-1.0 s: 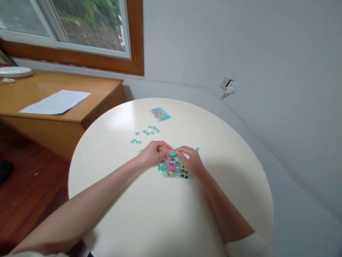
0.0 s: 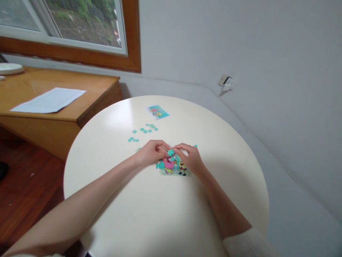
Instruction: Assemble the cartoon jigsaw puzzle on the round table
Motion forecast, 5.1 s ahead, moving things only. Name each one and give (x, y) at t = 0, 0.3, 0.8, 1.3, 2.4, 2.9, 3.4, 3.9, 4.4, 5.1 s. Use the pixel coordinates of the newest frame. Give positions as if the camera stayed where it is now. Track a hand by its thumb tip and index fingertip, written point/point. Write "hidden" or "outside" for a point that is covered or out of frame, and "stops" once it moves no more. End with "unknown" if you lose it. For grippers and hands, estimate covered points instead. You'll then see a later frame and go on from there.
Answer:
teal jigsaw piece: (170, 152) (170, 151) (182, 146) (190, 150) (190, 150) (186, 152) (170, 153) (167, 152) (164, 150) (159, 156)
left hand: (166, 157)/(169, 152) (166, 156)/(169, 151) (169, 158)/(170, 158) (165, 157)/(169, 159) (156, 144)/(161, 145) (154, 143)/(158, 144) (166, 151)/(166, 150) (164, 156)/(167, 153) (160, 151)/(165, 151) (157, 156)/(156, 157)
right hand: (174, 149)/(172, 152) (175, 150)/(172, 150) (181, 145)/(181, 144) (188, 149)/(189, 147) (189, 151)/(189, 148) (186, 152)/(186, 150) (171, 156)/(169, 152) (168, 156)/(169, 152) (171, 152)/(170, 148) (169, 156)/(167, 154)

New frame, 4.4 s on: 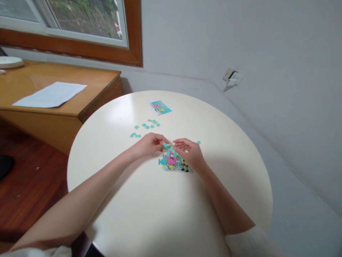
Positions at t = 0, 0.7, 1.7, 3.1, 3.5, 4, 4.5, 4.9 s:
teal jigsaw piece: (166, 146) (161, 152) (162, 153) stops
left hand: (162, 147)/(168, 147) (159, 152)/(159, 153) (159, 153)/(162, 154) (160, 154)/(162, 154) (161, 155)/(162, 155) (160, 155)/(162, 155) (159, 154)/(162, 154) (154, 140)/(155, 144)
right hand: (174, 148)/(173, 144) (172, 152)/(169, 150) (172, 157)/(168, 155) stops

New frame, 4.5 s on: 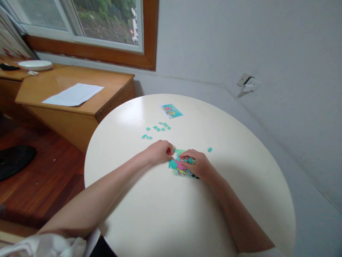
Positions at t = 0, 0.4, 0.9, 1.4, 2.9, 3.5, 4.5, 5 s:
teal jigsaw piece: (148, 128) (148, 128) (148, 128) (148, 128) (147, 128) (148, 128) (152, 122) (153, 123)
left hand: (170, 158)/(172, 158) (165, 143)/(166, 147) (145, 124)/(146, 126) (142, 126)/(145, 127) (147, 130)/(147, 128) (146, 130)/(149, 127) (153, 122)/(152, 120) (156, 125)/(155, 120)

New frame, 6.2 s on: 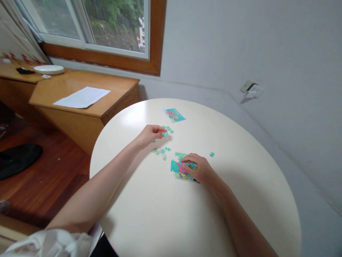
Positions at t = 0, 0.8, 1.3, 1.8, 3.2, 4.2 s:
teal jigsaw piece: (165, 134) (176, 155) (175, 156) stops
left hand: (164, 136)/(166, 133) (171, 154)/(179, 155) (171, 156)/(178, 158) (170, 156)/(178, 159) (170, 157)/(175, 162) (171, 154)/(174, 157)

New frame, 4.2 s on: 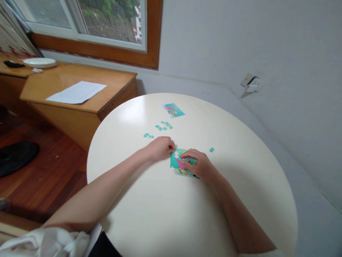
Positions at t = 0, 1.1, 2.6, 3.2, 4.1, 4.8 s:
teal jigsaw piece: (152, 136) (152, 136) (152, 136) (153, 136) (185, 148) (187, 149)
left hand: (170, 150)/(173, 153) (146, 134)/(145, 131) (147, 135)/(148, 132) (151, 137)/(154, 137) (184, 147)/(180, 147) (185, 151)/(183, 148)
right hand: (183, 160)/(180, 160) (186, 156)/(183, 158) (186, 156)/(184, 158) (192, 151)/(190, 154) (193, 149)/(191, 147) (186, 154)/(185, 149)

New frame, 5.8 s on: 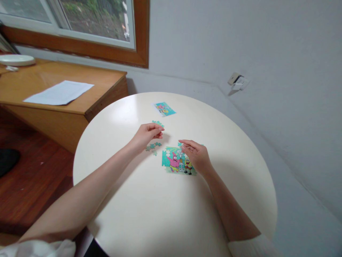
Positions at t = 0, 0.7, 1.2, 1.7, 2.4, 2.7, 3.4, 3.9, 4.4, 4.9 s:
teal jigsaw piece: (180, 145) (180, 147) (179, 148) (179, 146) (190, 144) stops
left hand: (162, 130)/(163, 132) (160, 135)/(161, 135) (158, 133)/(157, 134) (155, 131)/(155, 134) (149, 140)/(152, 142) (142, 130)/(147, 131) (150, 129)/(151, 127) (147, 127)/(149, 128) stops
right hand: (181, 147)/(178, 143) (178, 149)/(179, 147) (178, 149)/(178, 148) (179, 149)/(177, 145) (192, 145)/(186, 143) (192, 145)/(186, 144) (191, 144)/(186, 142) stops

